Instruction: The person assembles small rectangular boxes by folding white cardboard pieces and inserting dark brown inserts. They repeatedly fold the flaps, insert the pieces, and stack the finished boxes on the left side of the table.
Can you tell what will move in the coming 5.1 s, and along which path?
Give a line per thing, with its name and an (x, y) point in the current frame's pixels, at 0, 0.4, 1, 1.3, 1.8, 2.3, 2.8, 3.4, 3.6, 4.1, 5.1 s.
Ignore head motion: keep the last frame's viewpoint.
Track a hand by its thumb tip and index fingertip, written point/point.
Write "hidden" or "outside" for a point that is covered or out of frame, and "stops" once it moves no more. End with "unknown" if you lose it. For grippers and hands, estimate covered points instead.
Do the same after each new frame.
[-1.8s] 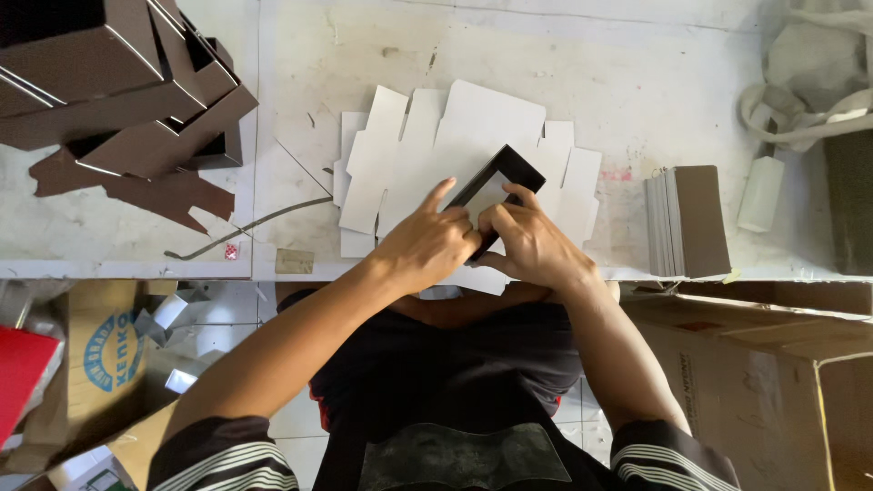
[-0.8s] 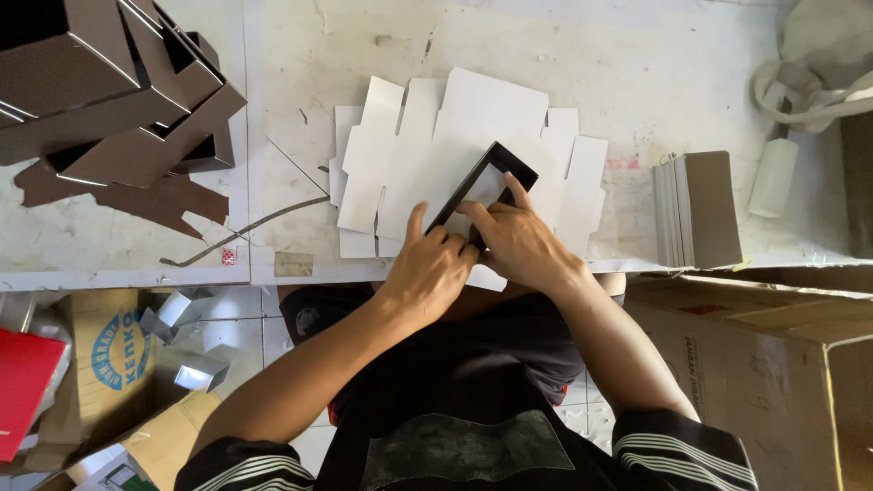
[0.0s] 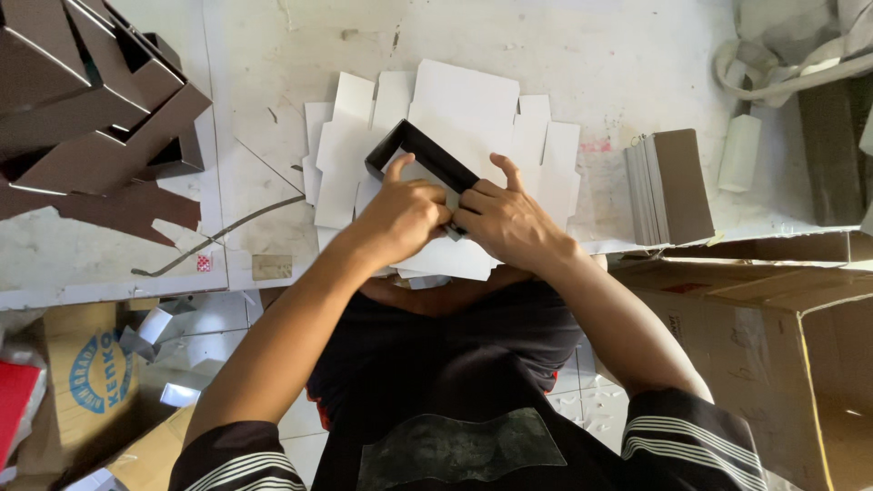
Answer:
dark brown open box: (426, 175) (424, 174) (427, 179) (428, 183) (453, 228) (436, 254) (451, 240) (415, 239) (429, 238) (434, 231) (449, 228)
dark brown insert card: (683, 185) (683, 185) (683, 185) (683, 185) (683, 185) (683, 185) (683, 185) (684, 181) (677, 191) (683, 180) (521, 215)
left hand: (442, 228)/(438, 225) (429, 229)/(429, 221) (430, 215)/(429, 223) (431, 219)/(442, 203) (421, 286)/(386, 177) (420, 322)/(372, 206) (417, 289)/(400, 247) (383, 284)/(365, 269) (399, 282)/(382, 266) (404, 274)/(389, 258) (432, 265)/(398, 185)
right hand: (454, 227)/(467, 221) (449, 225)/(460, 230) (451, 248)/(452, 237) (454, 233)/(465, 227) (488, 275)/(517, 169) (492, 323)/(502, 201) (512, 258)/(504, 199) (620, 204)/(676, 178) (648, 215)/(681, 186) (677, 203)/(688, 194) (509, 235)/(509, 244)

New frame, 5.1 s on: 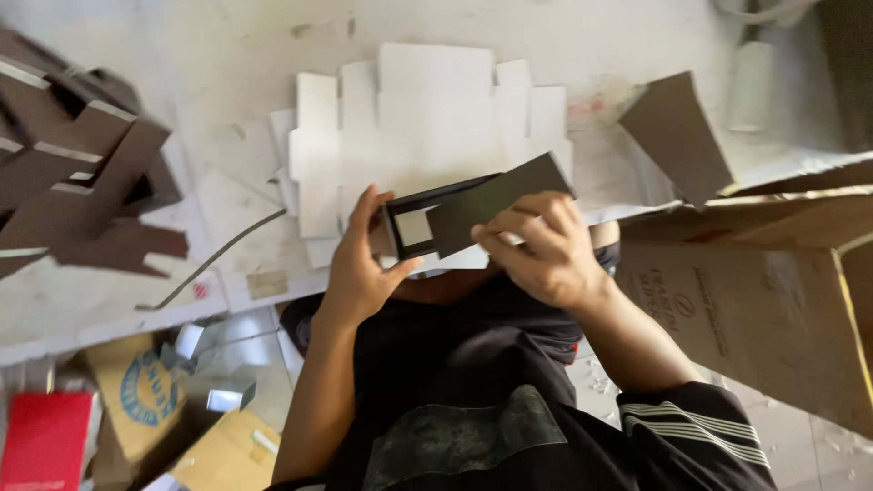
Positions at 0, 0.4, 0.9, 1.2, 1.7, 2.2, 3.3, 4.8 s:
dark brown open box: (434, 222) (441, 222) (452, 217) (451, 216) (452, 215) (451, 219) (453, 213) (427, 205)
dark brown insert card: (499, 205) (448, 210) (506, 266) (462, 260) (455, 247) (462, 247) (445, 212) (410, 228)
left hand: (422, 262)/(374, 185) (421, 259)/(374, 182) (415, 262)/(388, 194) (410, 261)/(389, 192) (409, 264)/(388, 189) (414, 265)/(387, 187) (417, 260)/(383, 181) (376, 267)/(368, 261)
right hand: (489, 228)/(491, 237) (437, 235)/(437, 241) (494, 251)/(486, 229) (408, 296)/(424, 221) (392, 290)/(412, 215) (433, 254)/(432, 217) (426, 246)/(428, 241) (473, 246)/(473, 237)

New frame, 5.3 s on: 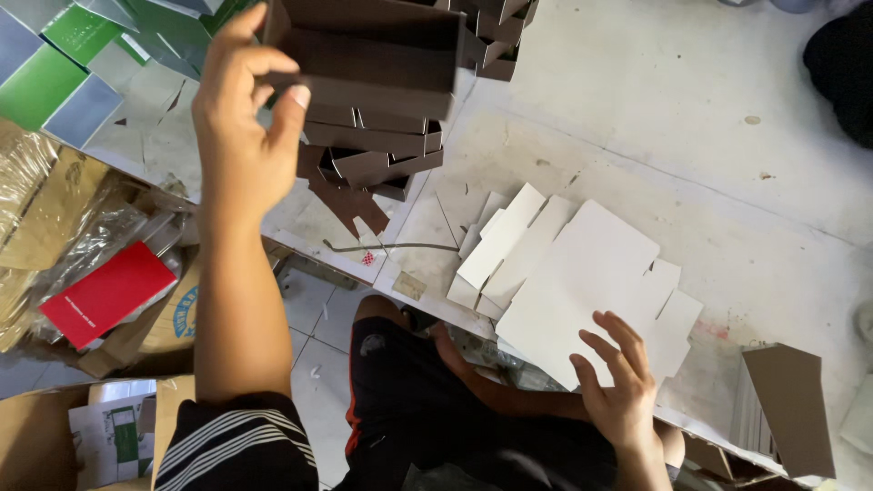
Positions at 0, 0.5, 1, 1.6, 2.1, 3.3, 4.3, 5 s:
dark brown open box: (362, 57) (350, 65) (357, 89) (357, 89) hidden hidden hidden hidden
white die-cut box blank with brown back: (578, 293) (578, 293) (578, 293) (578, 293) (578, 293) (569, 288) (570, 273) (566, 282)
left hand: (299, 90)/(293, 73) (285, 82)/(285, 52) (336, 148)/(241, 107) (430, 256)/(414, 231) (538, 325)/(543, 296) (557, 361)/(566, 335) (567, 290)/(578, 284) (577, 298)/(589, 262)
right hand: (579, 354)/(584, 334) (575, 362)/(575, 344) (580, 367)/(581, 350) (595, 379)/(602, 363) (573, 377)/(596, 350) (586, 353)/(641, 315) (597, 297)/(596, 299) (576, 304)/(594, 260)

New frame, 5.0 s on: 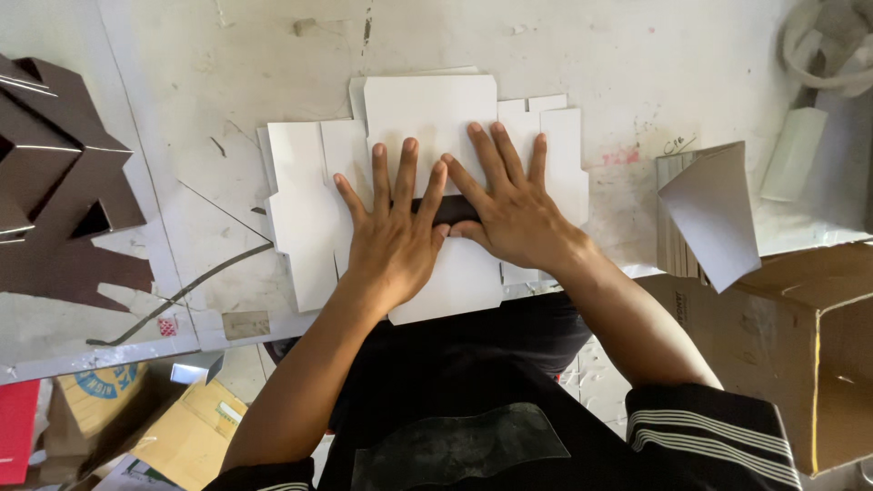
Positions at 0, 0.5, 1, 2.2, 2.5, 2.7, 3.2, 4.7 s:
white die-cut box blank with brown back: (434, 173) (437, 169) (447, 171) (418, 161) (430, 154) (419, 168) (413, 155) (448, 168)
left hand: (446, 224)/(440, 163) (451, 234)/(437, 160) (409, 234)/(436, 244) (437, 320)/(429, 280) (430, 279)/(414, 219) (429, 289)/(393, 213) (415, 220)/(421, 199) (379, 259)/(296, 209)
right hand: (448, 231)/(445, 154) (470, 227)/(486, 146) (561, 372)/(621, 263) (450, 276)/(450, 221) (444, 281)/(443, 243) (444, 275)/(437, 248) (448, 210)/(455, 209) (451, 281)/(444, 263)

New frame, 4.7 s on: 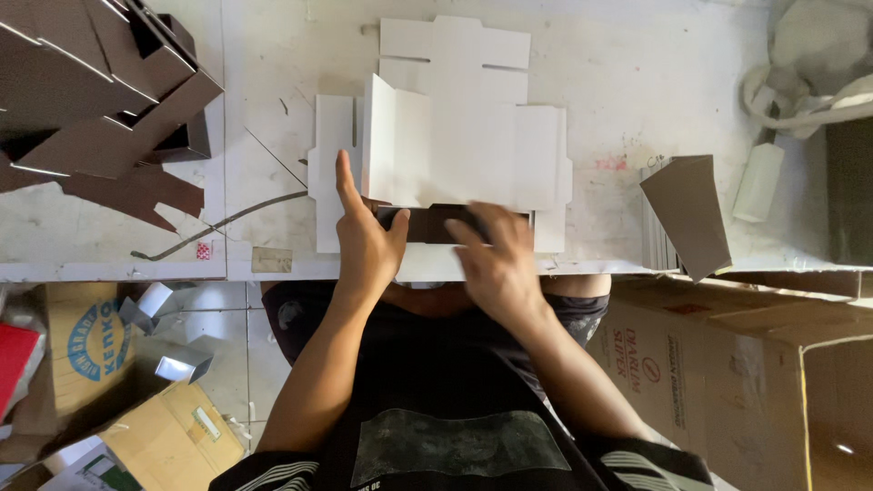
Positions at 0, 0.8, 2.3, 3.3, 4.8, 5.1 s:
white die-cut box blank with brown back: (464, 153) (459, 151) (439, 150) (441, 146) (473, 115) (496, 136)
left hand: (397, 216)/(338, 155) (442, 248)/(430, 200) (445, 258)/(435, 216) (431, 227)/(432, 198) (428, 139)/(450, 148) (472, 151)/(487, 157)
right hand: (457, 243)/(453, 222) (456, 254)/(453, 245) (443, 201)/(436, 151) (475, 213)/(466, 189) (599, 229)/(581, 181) (498, 241)/(496, 237)

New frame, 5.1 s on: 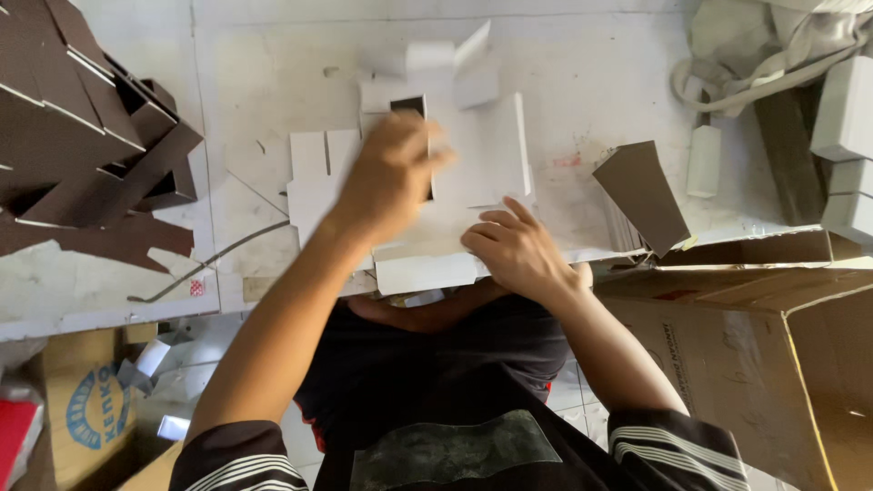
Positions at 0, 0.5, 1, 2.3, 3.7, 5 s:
white die-cut box blank with brown back: (453, 147) (437, 152) (436, 155) (422, 153) (420, 166) (421, 163)
left hand: (434, 163)/(448, 167) (424, 252)/(433, 236) (425, 261)/(432, 236) (436, 203)/(430, 161) (427, 260)/(414, 234) (418, 251)/(406, 218)
right hand: (471, 243)/(470, 241) (448, 233)/(459, 196) (455, 243)/(458, 196) (440, 211)/(440, 162) (486, 230)/(491, 190) (438, 262)/(435, 254)

